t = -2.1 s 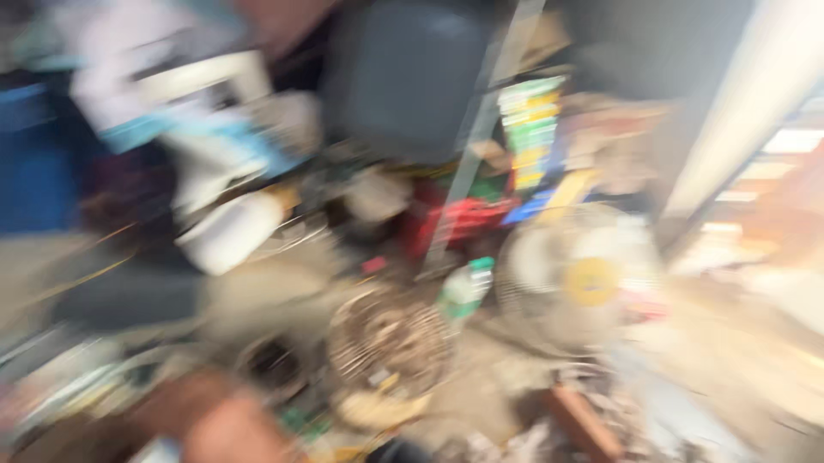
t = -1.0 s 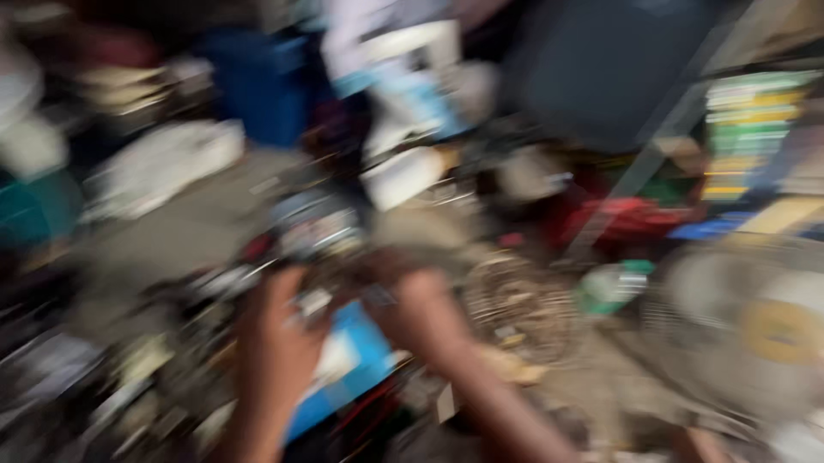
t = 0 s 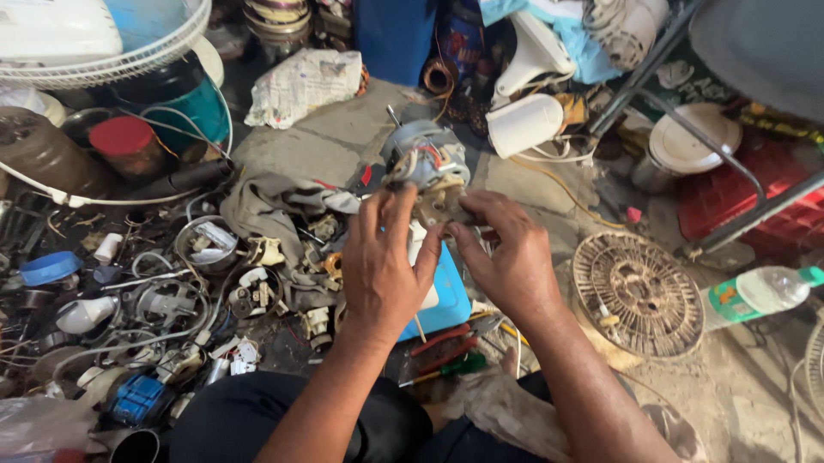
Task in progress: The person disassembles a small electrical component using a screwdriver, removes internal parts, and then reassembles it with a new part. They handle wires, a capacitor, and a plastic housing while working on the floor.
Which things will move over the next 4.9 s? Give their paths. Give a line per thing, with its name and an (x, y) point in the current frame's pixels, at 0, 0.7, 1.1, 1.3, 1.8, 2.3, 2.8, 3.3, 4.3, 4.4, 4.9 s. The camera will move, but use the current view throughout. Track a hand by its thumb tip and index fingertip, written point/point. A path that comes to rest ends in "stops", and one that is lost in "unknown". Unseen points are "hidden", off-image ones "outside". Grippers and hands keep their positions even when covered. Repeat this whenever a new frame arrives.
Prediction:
left hand: (437, 227)/(411, 188) (428, 230)/(439, 216) (426, 236)/(438, 214) (422, 243)/(437, 218) (429, 247)/(413, 232) stops
right hand: (456, 230)/(465, 201) (528, 249)/(539, 226) (533, 285)/(526, 276) (507, 280)/(501, 274) (478, 278)/(475, 273) (481, 289)/(481, 282) (467, 285)/(471, 284) (466, 279)/(471, 274) (487, 279)/(476, 267) (477, 284)/(475, 273) (487, 282)/(482, 273)

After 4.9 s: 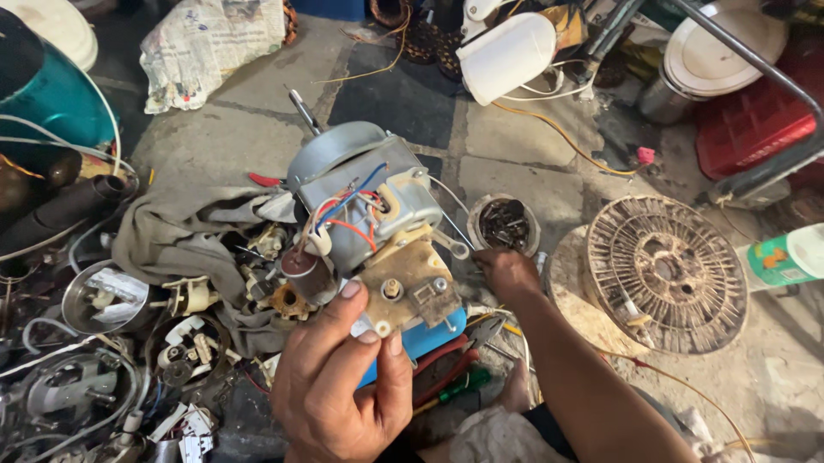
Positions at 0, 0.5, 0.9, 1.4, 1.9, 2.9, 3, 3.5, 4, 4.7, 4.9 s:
left hand: (395, 329)/(360, 332) (392, 329)/(363, 330) (394, 331)/(364, 328) (386, 359)/(367, 343) (417, 327)/(440, 325) (293, 334)/(319, 324) (307, 333)/(315, 309) (330, 291)/(319, 257) (325, 269)/(311, 248) (346, 269)/(339, 256) (344, 266)/(339, 250)
right hand: (482, 265)/(475, 253) (480, 258)/(478, 259) (496, 213)/(488, 226) (475, 264)/(475, 268) (443, 353)/(437, 332) (395, 310)/(396, 285) (392, 313)/(395, 283) (381, 310)/(394, 287) (362, 329)/(389, 295) (372, 318)/(392, 291) (389, 316)/(413, 279)

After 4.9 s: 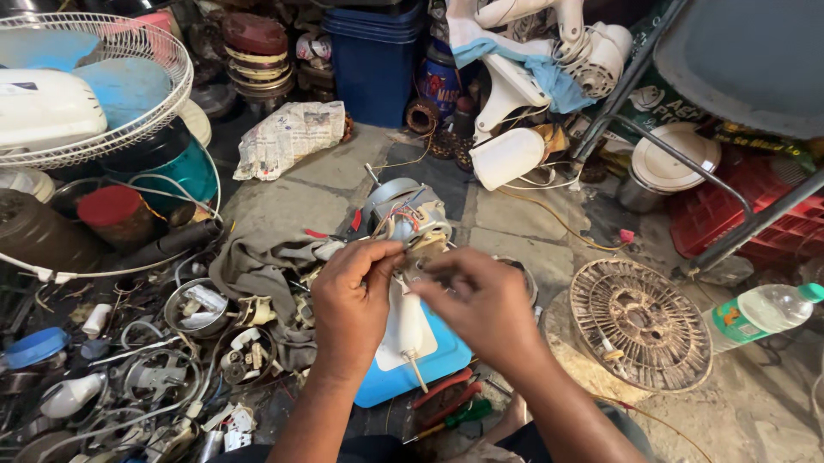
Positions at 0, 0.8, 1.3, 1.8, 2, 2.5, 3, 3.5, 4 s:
small metal screw: hidden hidden (521, 343) (488, 273) (469, 233) hidden hidden hidden hidden
left hand: (395, 254)/(394, 243) (392, 253)/(391, 246) (355, 286)/(350, 276) (410, 296)/(387, 272) (415, 293)/(396, 264) (403, 285)/(402, 262) (401, 278)/(401, 261) (405, 260)/(403, 257) (409, 254)/(396, 256)
right hand: (418, 287)/(433, 271) (553, 337)/(527, 330) (532, 348)/(515, 322) (545, 292)/(523, 286) (489, 246)/(486, 229) (407, 261)/(417, 250) (403, 263)/(416, 256) (475, 272)/(485, 267) (468, 385)/(471, 382)

